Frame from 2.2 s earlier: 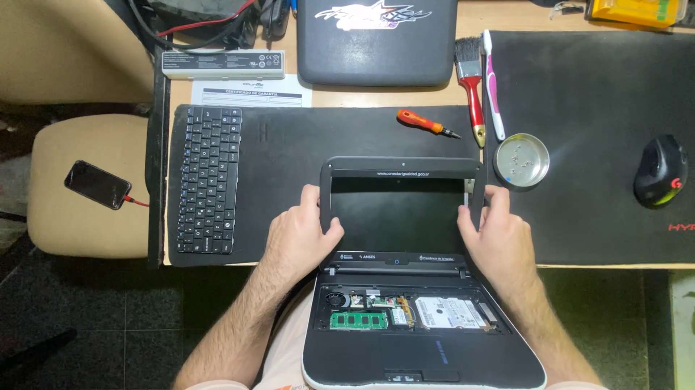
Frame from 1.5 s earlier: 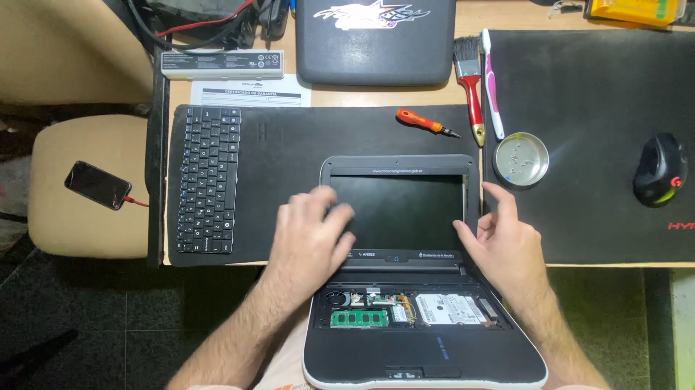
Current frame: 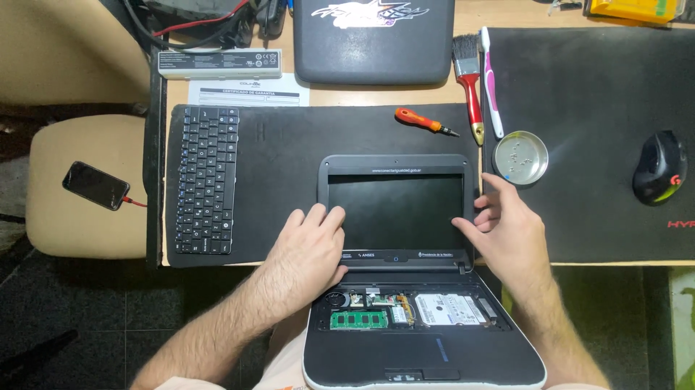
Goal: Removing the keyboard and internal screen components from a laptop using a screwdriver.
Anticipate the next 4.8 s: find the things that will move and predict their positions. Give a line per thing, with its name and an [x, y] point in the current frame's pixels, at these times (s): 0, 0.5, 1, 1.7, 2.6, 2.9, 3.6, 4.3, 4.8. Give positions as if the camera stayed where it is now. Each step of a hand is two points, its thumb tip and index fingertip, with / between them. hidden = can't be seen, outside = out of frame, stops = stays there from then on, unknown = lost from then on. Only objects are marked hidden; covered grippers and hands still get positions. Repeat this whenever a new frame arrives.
black plastic screen bezel: [396, 210] [398, 211] [397, 210] [405, 212] [388, 176] [354, 159] [252, 170] [224, 168] [222, 169]
left hand: [342, 266]/[331, 238] [357, 268]/[349, 239] [382, 267]/[368, 241] [403, 265]/[400, 247] [376, 248]/[376, 223] [365, 240]/[362, 207] [307, 206]/[281, 179] [280, 187]/[256, 167] [281, 191]/[252, 168]
right hand: [461, 224]/[486, 177] [467, 223]/[477, 192] [464, 222]/[475, 191] [465, 224]/[472, 192] [460, 238]/[465, 194] [450, 182]/[440, 162] [336, 137]/[324, 121] [356, 192]/[347, 177] [356, 193]/[347, 183]

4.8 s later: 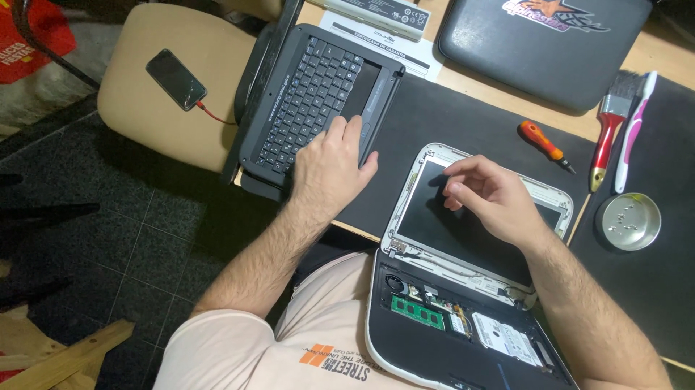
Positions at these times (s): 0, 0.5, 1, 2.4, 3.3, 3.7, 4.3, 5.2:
orange and red screwdriver: [544, 145] [544, 145] [544, 145] [544, 145] [540, 140] [541, 140] [624, 228] [602, 218]
left hand: [374, 155]/[356, 121] [381, 151]/[361, 105] [380, 152]/[356, 102] [283, 186]/[297, 178] [446, 206]/[458, 184] [450, 206]/[451, 164] [437, 208]/[435, 167] [446, 206]/[433, 166]
right hand: [451, 188]/[444, 174] [451, 189]/[444, 177] [450, 190]/[444, 178] [450, 194]/[445, 180] [536, 144]/[536, 133] [559, 150]/[564, 146] [616, 221]/outside [594, 205]/[653, 211]

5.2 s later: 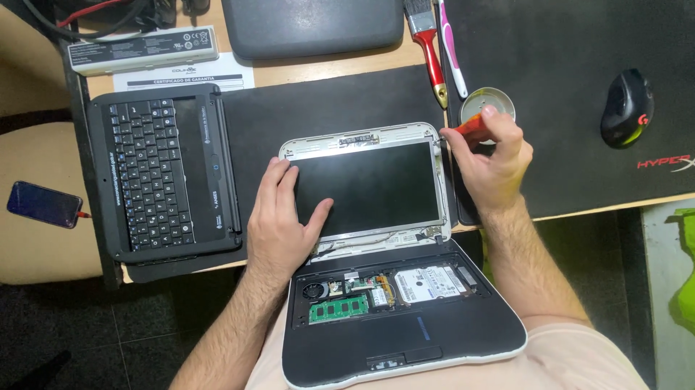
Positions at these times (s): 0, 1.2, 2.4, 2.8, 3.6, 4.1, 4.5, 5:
orange and red screwdriver: [469, 128] [469, 129] [473, 124] [471, 129] [473, 123] [552, 95] [560, 92] [552, 93]
left hand: [329, 198]/[296, 170] [303, 195]/[287, 170] [277, 197]/[289, 173] [279, 196]/[292, 174] [282, 195]/[296, 176] [281, 201]/[296, 179] stops
right hand: [448, 125]/[486, 108] [480, 123]/[481, 117] [483, 113]/[483, 104] [472, 122]/[480, 109] [458, 123]/[471, 105] [521, 98]/[549, 80] [537, 90]/[536, 88] [532, 92]/[529, 90]

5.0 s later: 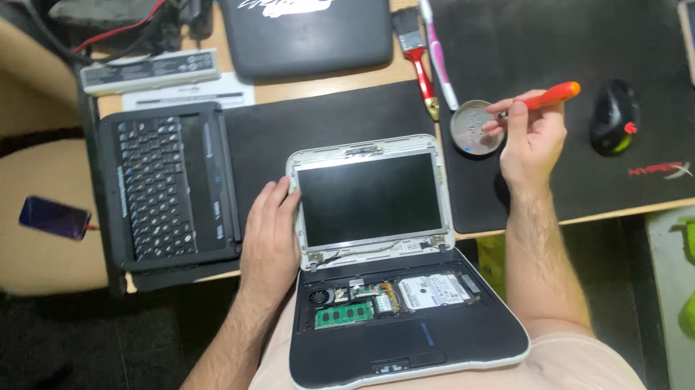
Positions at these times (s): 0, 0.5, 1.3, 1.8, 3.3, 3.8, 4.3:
orange and red screwdriver: [540, 101] [321, 152] [289, 154] [274, 169] [280, 169] [281, 164] [288, 148]
right hand: [521, 101]/[518, 99] [310, 173]/[306, 138] [288, 170]/[275, 131] [273, 167]/[249, 165] [278, 156]/[265, 161] [278, 160]/[267, 144] [281, 157]/[268, 128]

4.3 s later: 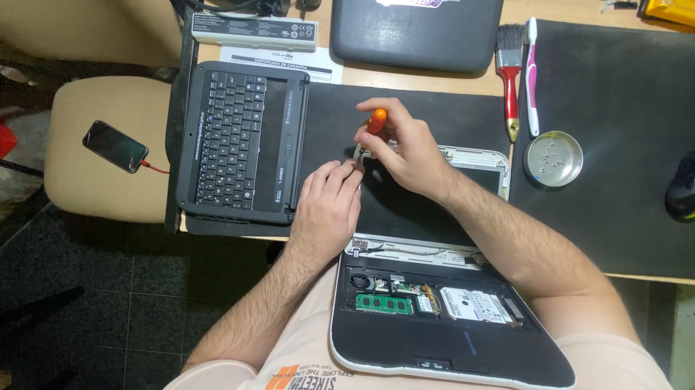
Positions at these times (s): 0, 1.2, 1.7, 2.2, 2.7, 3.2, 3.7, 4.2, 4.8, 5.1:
orange and red screwdriver: [372, 129] [613, 134] [645, 133] [581, 197] [543, 238] [543, 242] [540, 259] [539, 257] [562, 258] [550, 260]
right hand: [363, 136]/[360, 105] [587, 131]/[583, 135] [622, 122]/[621, 130] [557, 195]/[547, 193] [522, 245]/[573, 215] [518, 243]/[570, 224] [528, 264]/[556, 254] [549, 270]/[559, 223] [582, 265]/[568, 253] [548, 259]/[551, 252]

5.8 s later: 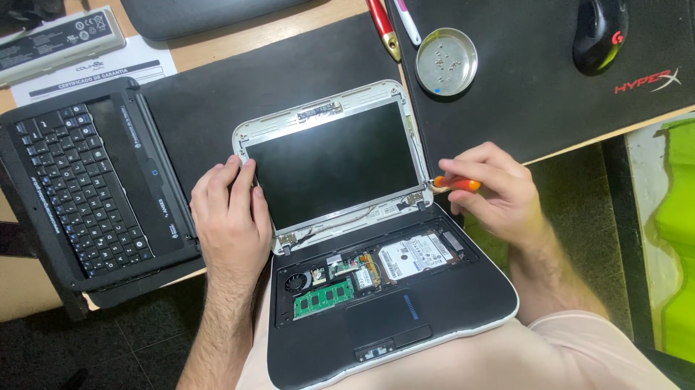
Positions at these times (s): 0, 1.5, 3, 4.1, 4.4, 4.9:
orange and red screwdriver: [453, 183] [506, 108] [432, 55] [266, 247] [247, 260] [255, 258]
left hand: [255, 187]/[252, 164] [253, 189]/[251, 165] [260, 231]/[246, 185] [270, 244]/[246, 182] stops
right hand: [451, 191]/[444, 165] [507, 102]/[512, 88] [404, 69]/[412, 65] [268, 246]/[251, 239] [246, 265]/[222, 261] [253, 272]/[245, 265]

